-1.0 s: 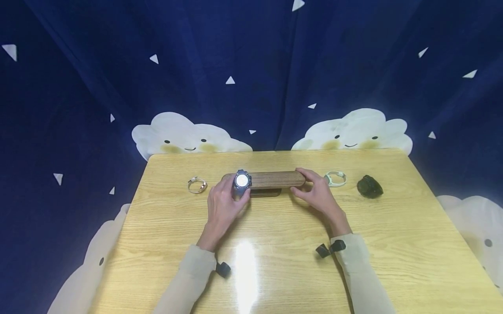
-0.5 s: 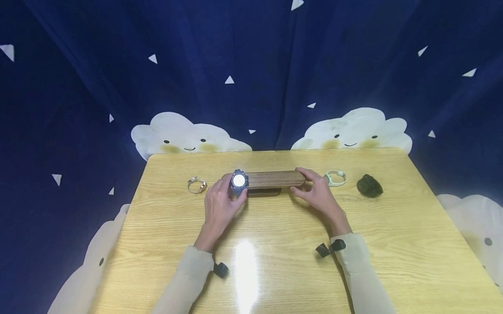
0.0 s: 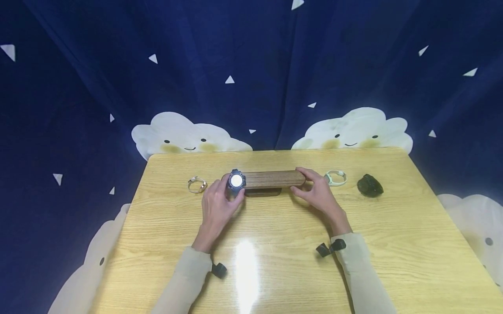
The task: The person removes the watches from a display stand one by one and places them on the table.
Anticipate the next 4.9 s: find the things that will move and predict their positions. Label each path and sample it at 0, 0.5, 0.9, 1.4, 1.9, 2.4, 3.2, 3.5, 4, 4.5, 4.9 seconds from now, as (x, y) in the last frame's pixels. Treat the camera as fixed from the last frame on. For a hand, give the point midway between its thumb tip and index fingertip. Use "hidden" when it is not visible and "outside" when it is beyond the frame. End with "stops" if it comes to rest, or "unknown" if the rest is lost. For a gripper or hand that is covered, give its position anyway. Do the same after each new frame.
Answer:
black digital sports watch: (237, 181) (234, 181) (233, 181) (230, 181) (228, 181) (225, 181) (220, 181) (213, 182) (202, 186) (185, 190) (180, 194)
left hand: (239, 182) (236, 182) (235, 183) (232, 183) (230, 183) (228, 183) (222, 182) (216, 182) (205, 186) (188, 191) (183, 193)

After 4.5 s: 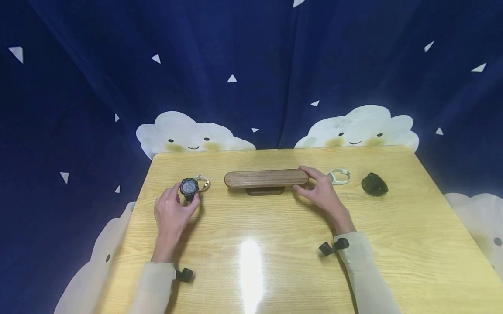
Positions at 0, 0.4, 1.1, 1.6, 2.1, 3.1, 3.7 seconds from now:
black digital sports watch: (189, 188) (184, 192) (182, 196) (184, 197) (186, 196) (182, 198) (181, 196)
left hand: (192, 189) (186, 192) (184, 196) (186, 197) (189, 197) (185, 200) (197, 195)

